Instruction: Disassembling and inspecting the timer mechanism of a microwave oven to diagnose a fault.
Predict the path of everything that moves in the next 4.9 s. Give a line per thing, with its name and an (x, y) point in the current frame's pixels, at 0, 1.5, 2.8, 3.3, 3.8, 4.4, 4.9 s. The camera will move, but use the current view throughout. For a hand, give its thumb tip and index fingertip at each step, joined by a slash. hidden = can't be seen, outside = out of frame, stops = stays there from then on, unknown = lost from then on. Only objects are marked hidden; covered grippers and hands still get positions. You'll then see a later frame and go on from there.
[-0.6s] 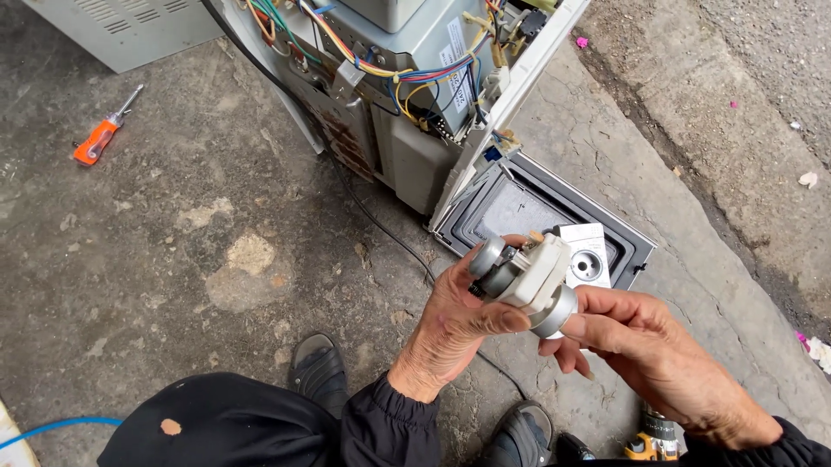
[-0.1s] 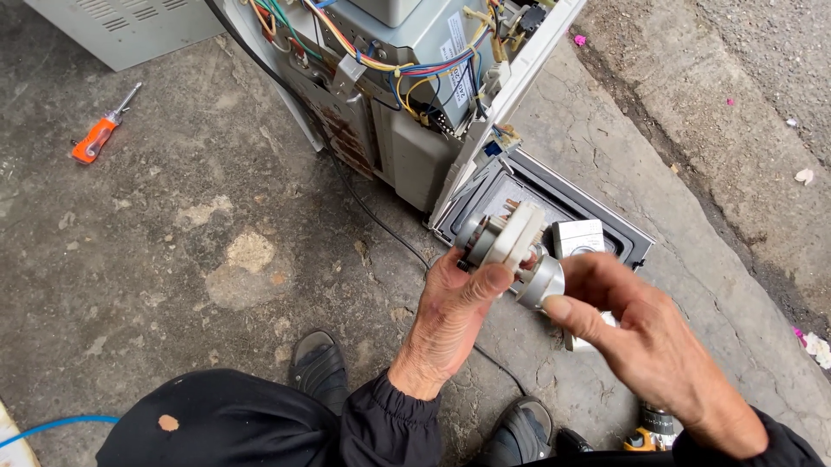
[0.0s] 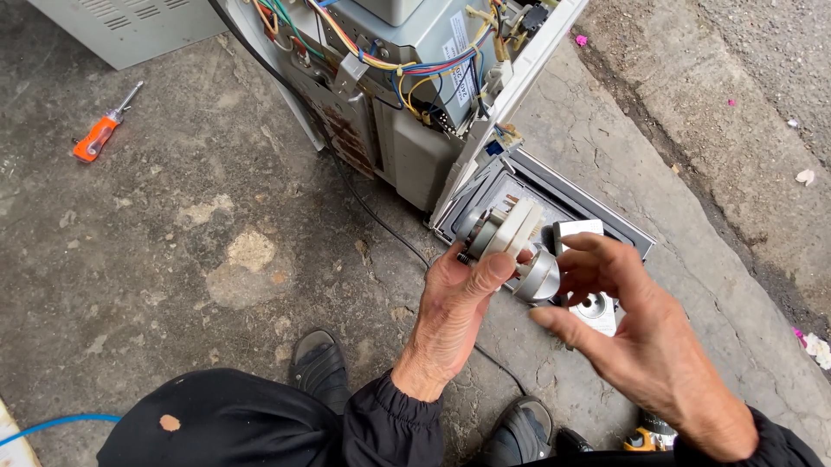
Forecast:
white microwave timer mechanism with silver knob: (510, 241) (521, 237) (511, 232) (518, 235) stops
left hand: (506, 262)/(519, 230) (511, 261)/(497, 205) (502, 253)/(494, 213) (506, 262)/(494, 213) (515, 269)/(490, 211) (512, 262)/(491, 238) (503, 261)/(495, 235)
right hand: (543, 322)/(565, 240) (540, 284)/(521, 266) (522, 304)/(545, 247) (556, 256)/(520, 283) (564, 250)/(522, 283) (557, 250)/(519, 260) (545, 258)/(521, 260)

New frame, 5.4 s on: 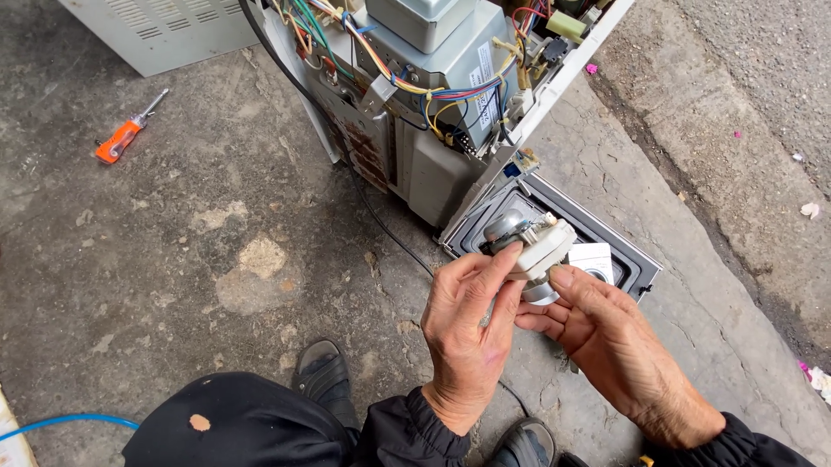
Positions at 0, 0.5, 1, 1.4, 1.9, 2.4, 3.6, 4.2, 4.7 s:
white microwave timer mechanism with silver knob: (538, 250) (532, 251) (533, 247) (534, 247) (535, 247) (538, 246) (542, 249) (542, 249) (481, 286)
left hand: (513, 277)/(510, 250) (514, 274)/(507, 245) (519, 272)/(505, 243) (518, 273)/(505, 243) (520, 273)/(505, 244) (519, 274)/(508, 246) (523, 277)/(508, 248) (522, 279)/(504, 250) (494, 329)/(463, 301)
right hand: (554, 278)/(531, 273) (554, 267)/(516, 282) (535, 305)/(537, 264) (551, 288)/(539, 272) (569, 274)/(539, 261) (547, 293)/(545, 272) (539, 311)/(560, 264) (546, 314)/(566, 270) (652, 299)/(515, 328)

